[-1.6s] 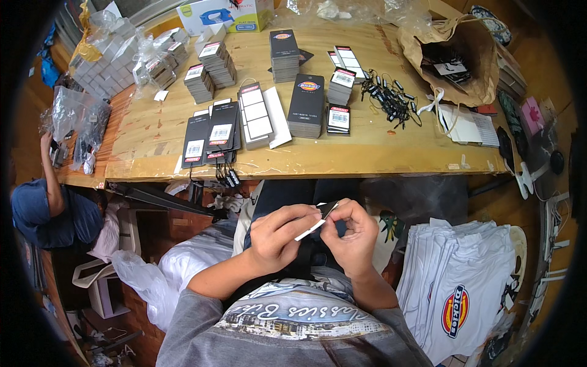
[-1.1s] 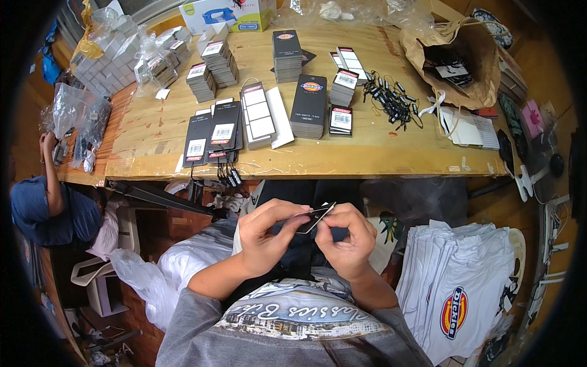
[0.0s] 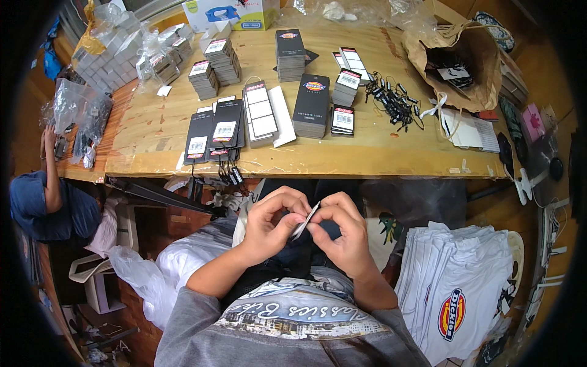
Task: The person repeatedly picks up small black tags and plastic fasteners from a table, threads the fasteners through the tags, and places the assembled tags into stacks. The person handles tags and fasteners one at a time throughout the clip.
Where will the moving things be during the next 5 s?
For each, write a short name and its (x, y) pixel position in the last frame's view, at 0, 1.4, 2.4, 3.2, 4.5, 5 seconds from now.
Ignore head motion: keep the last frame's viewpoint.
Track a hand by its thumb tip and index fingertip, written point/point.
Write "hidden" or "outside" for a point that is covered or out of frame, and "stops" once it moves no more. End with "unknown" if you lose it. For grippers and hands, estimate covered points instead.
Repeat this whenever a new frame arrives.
black and white tag bundle with cord: (306, 222) (301, 227) (273, 274) (199, 136) stops
black Dickies hang tag: (312, 98) (312, 98) (312, 98) (312, 98) (307, 139) (305, 199)
long white label tag: (260, 110) (260, 110) (260, 110) (260, 110) (299, 138) (299, 193)
left hand: (304, 216)/(302, 216) (315, 226)/(313, 200) (291, 268)/(314, 257) (181, 150)/(183, 140) (296, 123)/(296, 115) (297, 183)/(300, 170)
right hand: (312, 224)/(320, 220) (329, 219)/(327, 211) (317, 246)/(313, 243) (282, 217)/(282, 206) (315, 108)/(315, 92) (349, 131)/(355, 115)

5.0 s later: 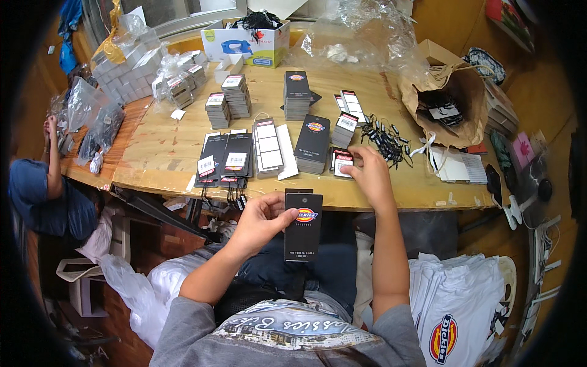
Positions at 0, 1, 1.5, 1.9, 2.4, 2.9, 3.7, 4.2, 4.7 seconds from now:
black Dickies hang tag: (303, 227) (317, 238) (316, 240) (325, 250) (380, 215) (344, 263) (305, 228) (315, 238) (317, 235)
long white label tag: (299, 220) (315, 229) (315, 232) hidden hidden hidden (302, 219) (308, 223) (314, 228)
small barcode tag: (343, 164) (320, 221) (319, 225) (332, 236) (389, 209) (355, 259) (323, 230) (330, 236) (329, 238)
black cord fastener: hidden (378, 142) (415, 115) (392, 190) (400, 190) (376, 204) (340, 224) (340, 230) (343, 228)
left hand: (297, 212)/(300, 201) (313, 222)/(311, 215) (313, 225)/(313, 218) (323, 234)/(326, 229) (384, 208)/(385, 200) (348, 257)/(353, 250) (316, 231)/(299, 220) (318, 240)/(309, 232) (315, 243)/(320, 221)
right hand: (345, 168)/(351, 153) (378, 142)/(381, 139) (415, 105)/(413, 104) (399, 202)/(394, 198) (408, 197)/(408, 191) (417, 238)/(415, 234) (334, 233)/(341, 229) (333, 236)/(341, 236) (337, 234)/(344, 233)

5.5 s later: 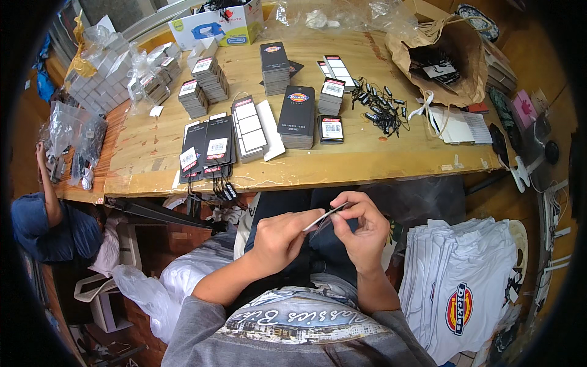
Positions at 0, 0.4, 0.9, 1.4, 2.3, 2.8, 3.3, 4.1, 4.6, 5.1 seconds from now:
black Dickies hang tag: (321, 220) (318, 222) (321, 220) (305, 239) (301, 237) (303, 231) (303, 250) (295, 264) (176, 148) hidden
long white label tag: (309, 210) (308, 210) (317, 217) (303, 239) (296, 236) (298, 242) (300, 249) (294, 266) hidden hidden
small barcode tag: (324, 224) hidden hidden hidden hidden hidden hidden hidden (173, 153) hidden
black cord fastener: (341, 209) hidden hidden hidden (338, 219) (325, 225) (322, 233) (321, 257) (199, 196) hidden
left hand: (308, 225)/(318, 211) (301, 217)/(306, 204) (305, 225)/(313, 216) (308, 224)/(312, 219) (285, 204)/(292, 205) (315, 227)/(317, 210) (317, 236)/(316, 196) (300, 250)/(334, 255) (163, 172)/(163, 159) (237, 127)/(237, 112)
right hand: (332, 218)/(340, 214) (324, 225)/(332, 221) (325, 224)/(333, 223) (317, 229)/(326, 222) (341, 223)/(340, 210) (330, 228)/(331, 219) (327, 232)/(328, 226) (326, 254)/(328, 248) (265, 275)/(250, 270) (342, 131)/(347, 122)

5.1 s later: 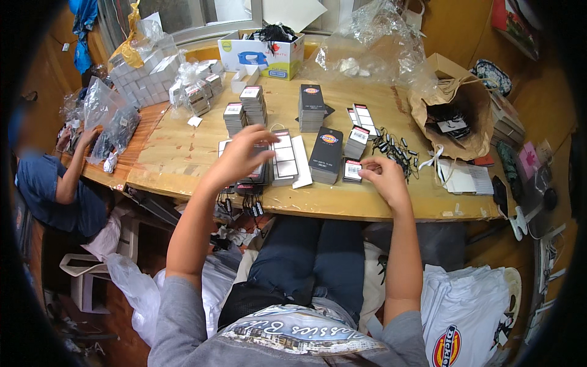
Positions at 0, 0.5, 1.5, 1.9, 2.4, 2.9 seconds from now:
black Dickies hang tag: (327, 150) (327, 150) (329, 146) (339, 161) (335, 173) (312, 177)
left hand: (273, 155)/(275, 142) (281, 164)/(271, 128) (275, 128)/(268, 114) (280, 121)/(274, 116) (284, 119)/(280, 120) (290, 149)/(290, 136)
right hand: (360, 173)/(364, 165) (328, 159)/(341, 141) (334, 131)/(329, 111) (346, 145)/(346, 130) (343, 156)/(343, 138) (320, 168)/(319, 130)

